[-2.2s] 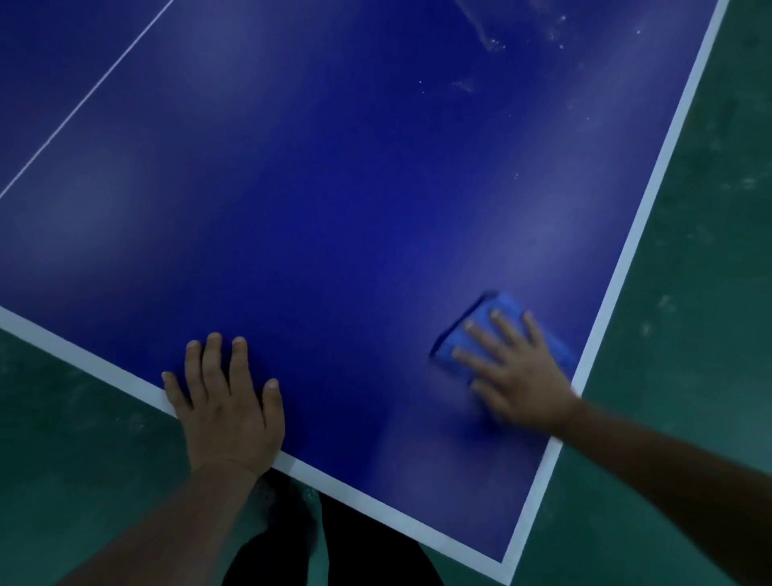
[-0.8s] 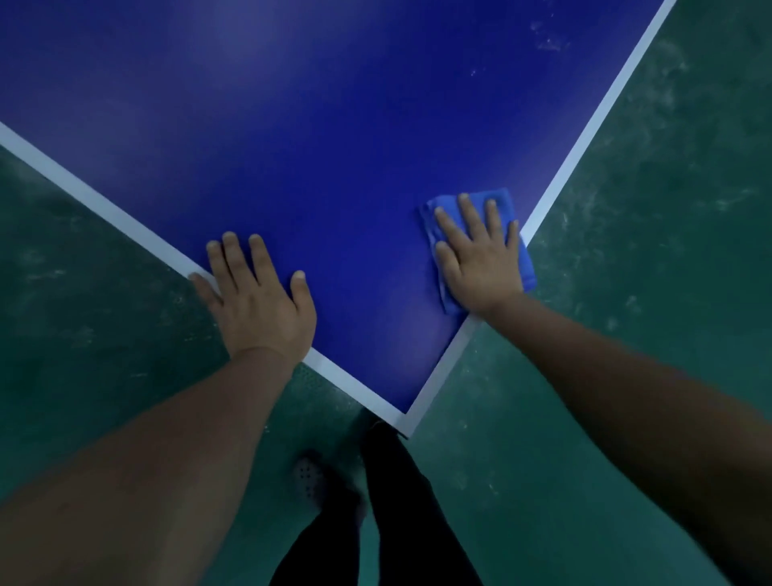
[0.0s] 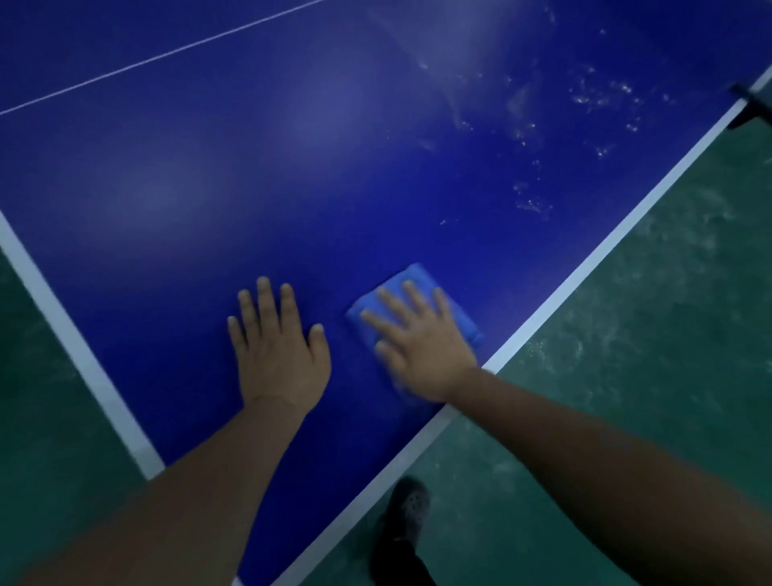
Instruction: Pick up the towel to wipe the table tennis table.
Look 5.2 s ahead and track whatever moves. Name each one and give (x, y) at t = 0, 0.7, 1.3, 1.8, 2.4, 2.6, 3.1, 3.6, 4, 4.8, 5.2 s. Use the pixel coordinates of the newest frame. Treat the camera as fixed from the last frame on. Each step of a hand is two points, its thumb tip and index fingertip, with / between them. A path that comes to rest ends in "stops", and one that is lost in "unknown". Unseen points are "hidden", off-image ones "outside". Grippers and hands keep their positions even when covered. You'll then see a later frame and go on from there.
folded blue towel: (414, 326) (415, 216) (527, 259) (463, 277) (379, 212) (348, 164) (397, 133) (327, 117) (336, 148) (475, 190) (499, 221)
left hand: (313, 324)/(275, 286) (326, 314)/(287, 283) (330, 312)/(307, 285) (329, 312)/(306, 283) (332, 262)/(293, 243) (336, 267)/(305, 246) (338, 270)/(307, 247) (337, 271)/(307, 247) (339, 273)/(308, 251) (339, 264)/(306, 244) (338, 260)/(305, 240)
right hand: (382, 341)/(369, 309) (381, 215)/(377, 186) (496, 263)/(487, 237) (434, 286)/(422, 260) (343, 219)/(333, 194) (325, 176)/(305, 159) (368, 144)/(356, 125) (293, 124)/(284, 104) (303, 152)/(296, 129) (445, 190)/(443, 171) (468, 220)/(469, 196)

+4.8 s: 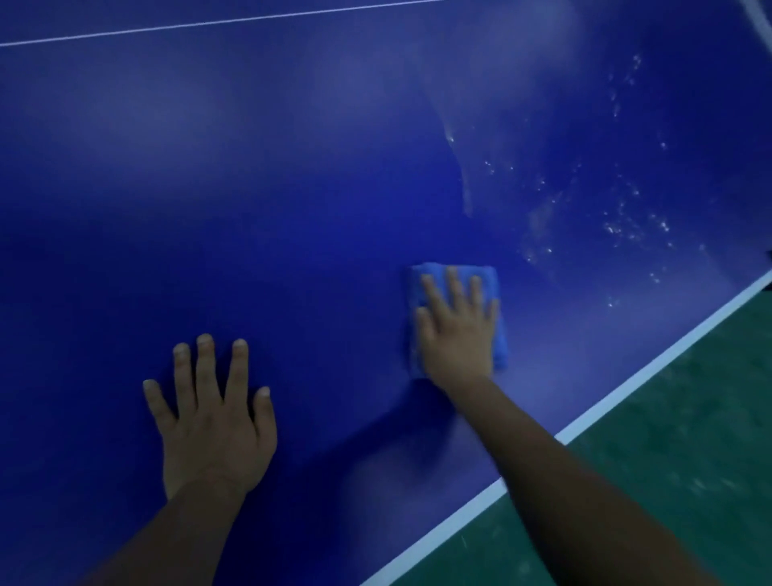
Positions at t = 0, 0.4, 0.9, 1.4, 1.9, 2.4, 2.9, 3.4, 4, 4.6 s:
folded blue towel: (457, 319) (471, 367) (517, 393) (532, 331) (467, 257) (425, 106) (428, 99) (343, 36) (386, 56) (450, 60)
left hand: (259, 389)/(229, 345) (259, 387)/(228, 344) (258, 387)/(228, 344) (261, 388)/(231, 345) (282, 342)/(247, 312) (360, 200)/(318, 179) (355, 214)/(317, 193) (358, 213)/(318, 193) (357, 211)/(317, 194) (357, 205)/(319, 187)
right hand: (423, 310)/(429, 279) (437, 354)/(449, 321) (487, 382)/(494, 349) (502, 310)/(515, 285) (434, 262)/(424, 230) (399, 115)/(377, 95) (405, 112)/(382, 91) (311, 28)/(304, 0) (353, 55)/(344, 25) (419, 61)/(412, 36)

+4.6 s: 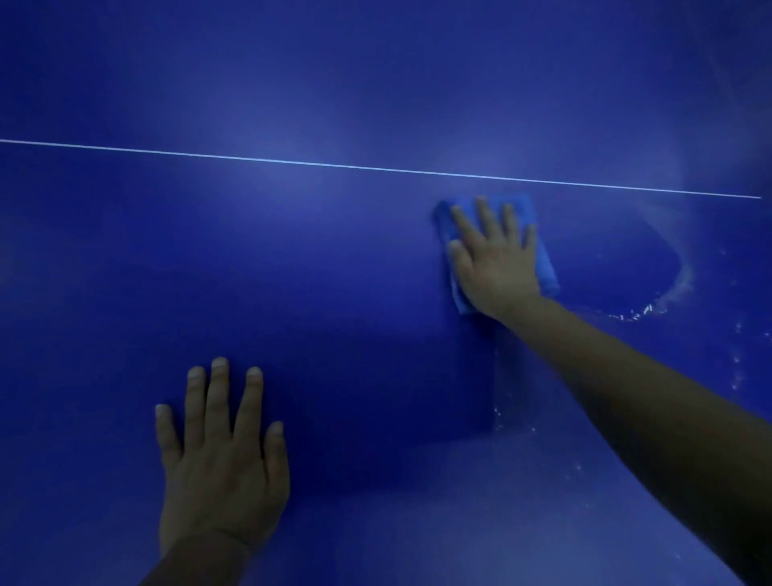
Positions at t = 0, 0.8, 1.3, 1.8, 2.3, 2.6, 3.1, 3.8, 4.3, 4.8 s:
folded blue towel: (497, 251) (555, 242) (527, 312) (539, 274) (515, 454) (524, 290) (564, 376) outside (450, 461) outside
left hand: (274, 423)/(248, 373) (272, 422)/(244, 371) (274, 422)/(246, 369) (273, 422)/(245, 371) (274, 422)/(246, 369) (274, 423)/(246, 367) (275, 433)/(243, 369) outside outside outside
right hand: (456, 243)/(460, 211) (513, 227)/(516, 195) (486, 318)/(468, 280) (504, 269)/(494, 237) (494, 503)/(455, 471) (478, 279)/(476, 240) (517, 361)/(520, 317) outside/(413, 584) (396, 454)/(396, 399) outside/(405, 568)

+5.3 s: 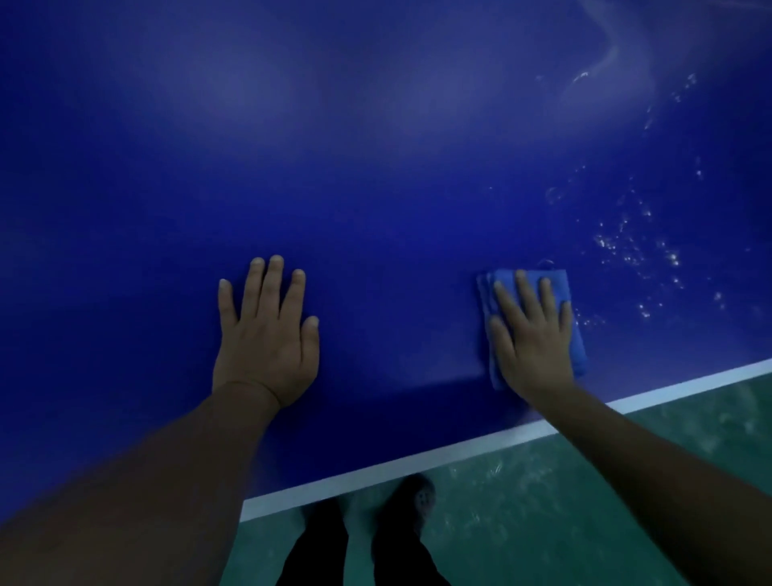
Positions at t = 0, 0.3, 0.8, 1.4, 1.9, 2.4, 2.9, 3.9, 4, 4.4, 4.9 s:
folded blue towel: (533, 326) (465, 348) (511, 354) (496, 345) (546, 393) (565, 391) (417, 249) (549, 357) (593, 368) (494, 365) (569, 341)
left hand: (309, 314)/(291, 272) (309, 315)/(289, 272) (322, 336)/(300, 289) (318, 332)/(301, 288) (318, 333)/(301, 289) (328, 335)/(302, 288) (330, 335)/(315, 289) (329, 336)/(311, 289) (328, 338)/(306, 292) (338, 371)/(311, 324) (337, 371)/(310, 324)
right hand: (496, 314)/(502, 276) (427, 349)/(425, 310) (475, 340)/(482, 303) (466, 365)/(444, 331) (506, 390)/(508, 347) (531, 372)/(546, 340) (384, 231)/(405, 199) (532, 330)/(546, 305) (577, 341)/(597, 321) (468, 343)/(481, 313) (550, 313)/(567, 290)

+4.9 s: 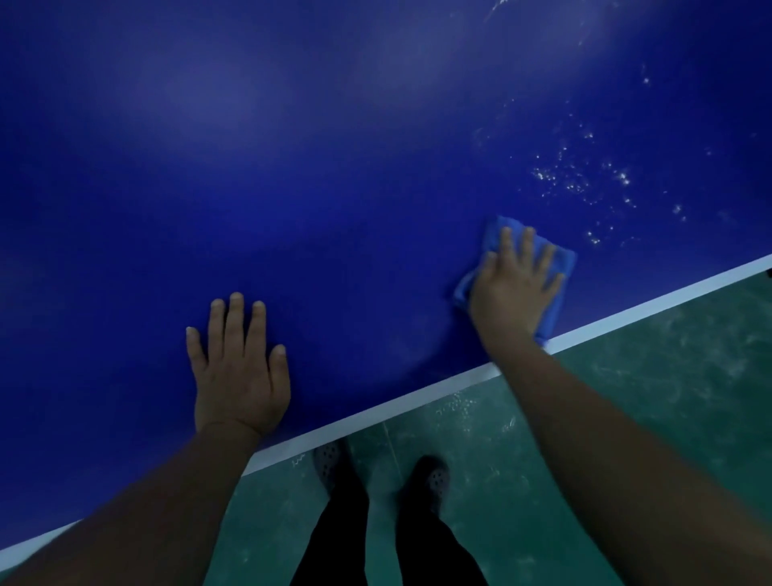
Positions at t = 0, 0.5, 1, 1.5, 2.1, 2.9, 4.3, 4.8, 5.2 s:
folded blue towel: (516, 282) (574, 338) (520, 292) (440, 272) (388, 289) (505, 312) (471, 13) outside outside
left hand: (277, 344)/(251, 306) (273, 346)/(247, 305) (209, 409)/(184, 372) (213, 408)/(192, 374) (211, 408)/(190, 372) (208, 409)/(188, 371) (370, 85)/(336, 59) (371, 87)/(342, 71) (369, 94)/(339, 79)
right hand: (492, 256)/(509, 231) (572, 340)/(583, 301) (554, 253)/(555, 231) (402, 278)/(400, 246) (372, 317)/(350, 296) (475, 286)/(497, 261) (441, 13)/outside outside outside

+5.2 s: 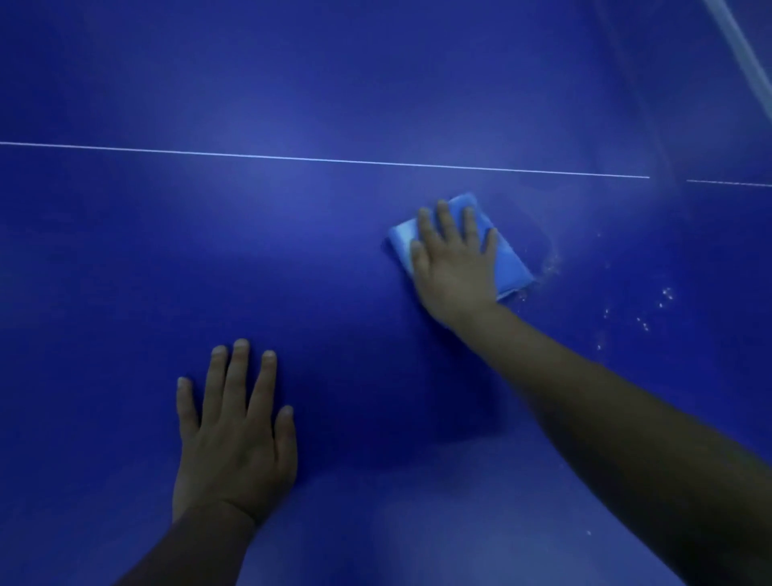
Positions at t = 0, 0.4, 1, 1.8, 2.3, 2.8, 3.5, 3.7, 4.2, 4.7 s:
folded blue towel: (461, 254) (552, 207) (567, 211) (452, 395) (522, 433) (460, 407) (547, 439) (524, 357) (575, 392) (602, 449)
left hand: (283, 406)/(261, 358) (280, 407)/(259, 355) (280, 406)/(258, 359) (282, 403)/(260, 356) (283, 404)/(260, 354) (285, 405)/(260, 352) (284, 401)/(262, 348) (290, 405)/(262, 347) outside outside
right hand: (421, 240)/(429, 207) (525, 179)/(539, 163) (540, 188)/(549, 164) (434, 439)/(400, 412) (485, 458)/(457, 422) (424, 438)/(400, 400) (498, 449)/(481, 400) (477, 349)/(477, 307) (529, 371)/(537, 328) (552, 435)/(551, 384)

